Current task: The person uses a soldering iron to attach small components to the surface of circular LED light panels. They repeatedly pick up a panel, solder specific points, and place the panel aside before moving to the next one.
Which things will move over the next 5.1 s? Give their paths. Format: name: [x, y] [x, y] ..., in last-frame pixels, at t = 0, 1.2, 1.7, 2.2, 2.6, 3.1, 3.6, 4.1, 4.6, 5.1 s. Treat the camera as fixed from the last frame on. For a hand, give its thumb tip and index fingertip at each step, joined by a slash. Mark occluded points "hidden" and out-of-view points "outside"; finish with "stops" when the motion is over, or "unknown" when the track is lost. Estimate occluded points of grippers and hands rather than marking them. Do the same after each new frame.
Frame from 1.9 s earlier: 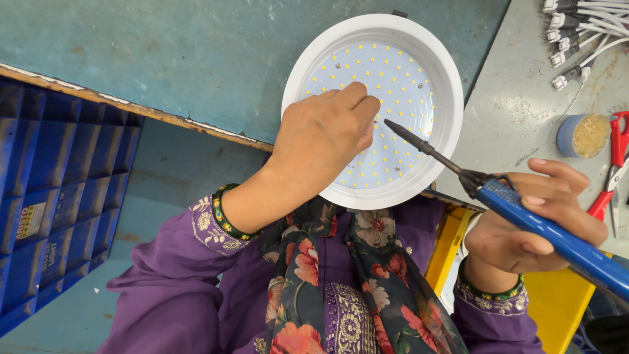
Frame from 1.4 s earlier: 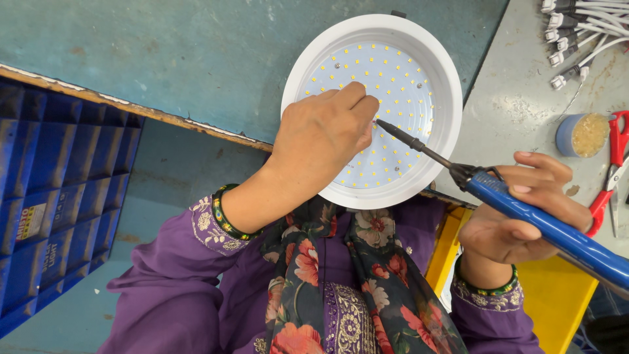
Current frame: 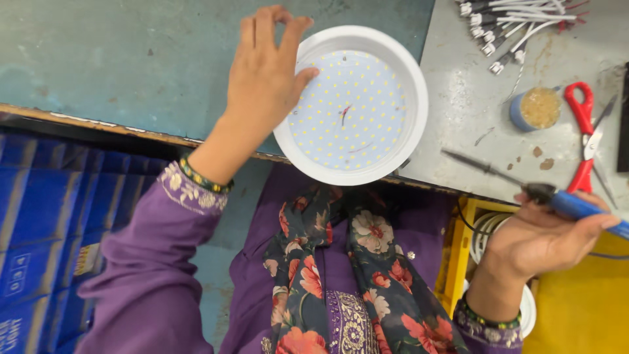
blue soldering iron: [553, 198] [443, 88] [448, 86] [448, 87] [489, 115] [450, 92] [452, 92] [458, 99] stops
left hand: [311, 72]/[301, 37] [340, 111]/[335, 108] [341, 109]/[341, 99] [331, 112]/[347, 100] [340, 116]/[336, 113] [337, 115]/[330, 113] stops
right hand: [614, 228]/[574, 197] [486, 117]/[458, 92] [491, 111]/[466, 83] [500, 104]/[472, 73] [567, 123]/[542, 97] [516, 89]/[494, 78] [512, 89]/[493, 80] [522, 93]/[502, 85] [519, 93]/[496, 86] [521, 93]/[495, 87]

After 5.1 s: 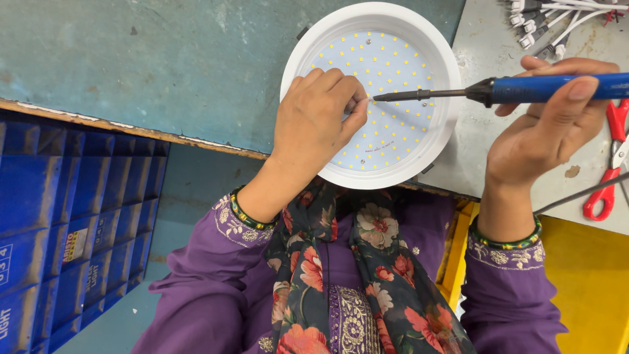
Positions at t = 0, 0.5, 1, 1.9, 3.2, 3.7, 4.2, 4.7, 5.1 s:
blue soldering iron: [506, 90] [544, 130] [621, 199] [523, 84] [520, 63] [524, 78] [533, 93] [502, 117] [514, 137]
round white LED panel: [371, 95] [371, 95] [360, 81] [385, 104] [390, 86] [382, 96] stops
left hand: [365, 104]/[356, 103] [367, 83]/[359, 78] [330, 24]/outside [329, 131]/[324, 113] [402, 105]/[403, 96] [400, 93]/[402, 84] [404, 83]/[402, 77] [384, 91]/[386, 78] [375, 103]/[381, 93]
right hand: [590, 91]/[550, 80] outside/[594, 133] outside [601, 119]/[563, 75] [567, 99]/[534, 72] [583, 114]/[554, 83] [607, 124]/[572, 88] [572, 152]/[543, 113] [583, 176]/[552, 139]

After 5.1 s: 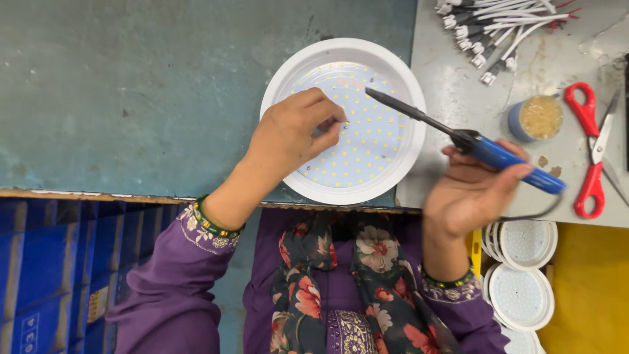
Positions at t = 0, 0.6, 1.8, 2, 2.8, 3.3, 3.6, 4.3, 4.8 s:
blue soldering iron: [470, 144] [465, 186] [448, 178] [448, 176] [454, 171] [449, 171] [448, 173] [472, 185] [562, 206]
left hand: [336, 130]/[339, 121] [337, 135]/[333, 129] [335, 137]/[331, 127] [334, 136]/[333, 127] [335, 140]/[334, 127] [336, 140]/[338, 126] [336, 142]/[339, 126] [335, 143]/[338, 127] [328, 123]/[330, 94]
right hand: [535, 173]/[506, 141] [509, 208]/[510, 186] [485, 198]/[498, 174] [484, 196]/[498, 171] [494, 193]/[507, 166] [485, 192]/[499, 168] [484, 194]/[501, 169] [524, 218]/[528, 191] outside/[608, 213]

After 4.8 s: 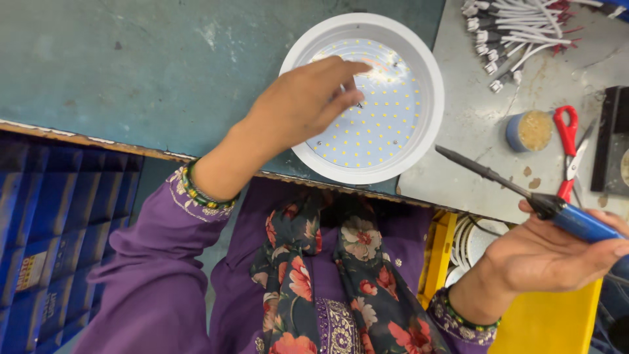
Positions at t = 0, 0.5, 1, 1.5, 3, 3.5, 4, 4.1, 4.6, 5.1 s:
blue soldering iron: [553, 209] [566, 221] [523, 177] [529, 169] [561, 173] [582, 210] [555, 178] [553, 174] [546, 177] [511, 156]
round white LED panel: [361, 98] [324, 50] outside outside hidden hidden hidden hidden hidden hidden
round white LED panel: hidden hidden hidden outside outside [420, 57] [378, 115] stops
left hand: [355, 100]/[363, 69] [293, 118]/[309, 115] outside outside [285, 12]/outside [365, 124]/[389, 127] [369, 126]/[379, 98] [376, 116]/[382, 99] [394, 105]/[400, 100] [373, 123]/[363, 113]
right hand: [621, 254]/[590, 219] [613, 271]/[575, 235] [577, 216]/[542, 188] [555, 209]/[551, 185] [590, 208]/[577, 179] [608, 247]/[597, 219] [601, 213]/[573, 183] [602, 209]/[576, 177] [593, 214]/[567, 183] [550, 196]/[525, 162]

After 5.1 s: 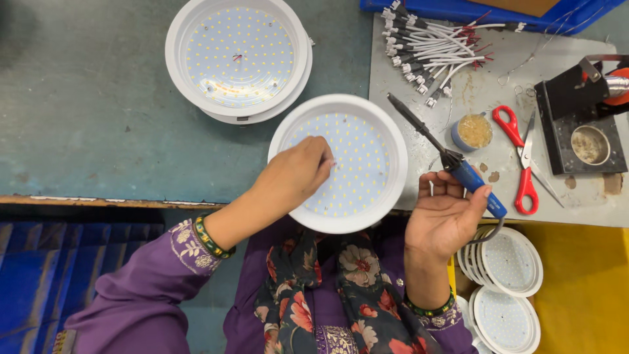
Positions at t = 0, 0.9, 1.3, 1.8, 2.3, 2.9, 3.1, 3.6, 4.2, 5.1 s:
blue soldering iron: [455, 165] [460, 115] [477, 167] [468, 202] [459, 213] [417, 213] [414, 210] [412, 208] [412, 207] [488, 206]
round white LED panel: [337, 163] [337, 163] [337, 163] [337, 163] [337, 163] [337, 163] [337, 163] [337, 163] [337, 163] [323, 147]
left hand: [331, 165]/[322, 159] [323, 153]/[322, 143] [324, 164]/[323, 154] [330, 169]/[327, 157] [328, 182]/[327, 169] [326, 177]/[326, 168] [328, 178]/[326, 168] [328, 179]/[326, 168] [329, 181]/[327, 169] [347, 211]/[355, 194]
right hand: [498, 191]/[468, 167] [493, 152]/[466, 129] [521, 196]/[491, 173] [519, 224]/[502, 204] [497, 238]/[498, 218] [435, 230]/[449, 213] [432, 227]/[451, 210] [431, 223]/[447, 206] [431, 224]/[445, 205] [528, 230]/[521, 206]

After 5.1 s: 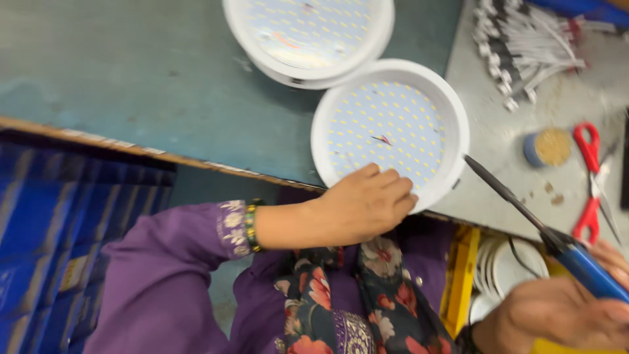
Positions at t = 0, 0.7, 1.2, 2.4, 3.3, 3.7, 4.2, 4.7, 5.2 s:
blue soldering iron: [570, 256] [583, 266] [579, 280] [581, 272] [535, 244] [506, 236] [492, 229] [488, 228] [487, 229]
round white LED panel: [390, 137] [380, 148] [392, 154] stops
left hand: [396, 213]/[411, 197] [298, 112]/[314, 109] [389, 150]/[376, 141] [378, 146]/[372, 133] [368, 168]/[372, 159] [367, 169]/[371, 163] stops
right hand: [623, 303]/[609, 266] outside/[624, 288] outside/[621, 302] outside/[626, 293] [596, 287]/[584, 256] [561, 264]/[555, 240] [531, 254]/[527, 228] stops

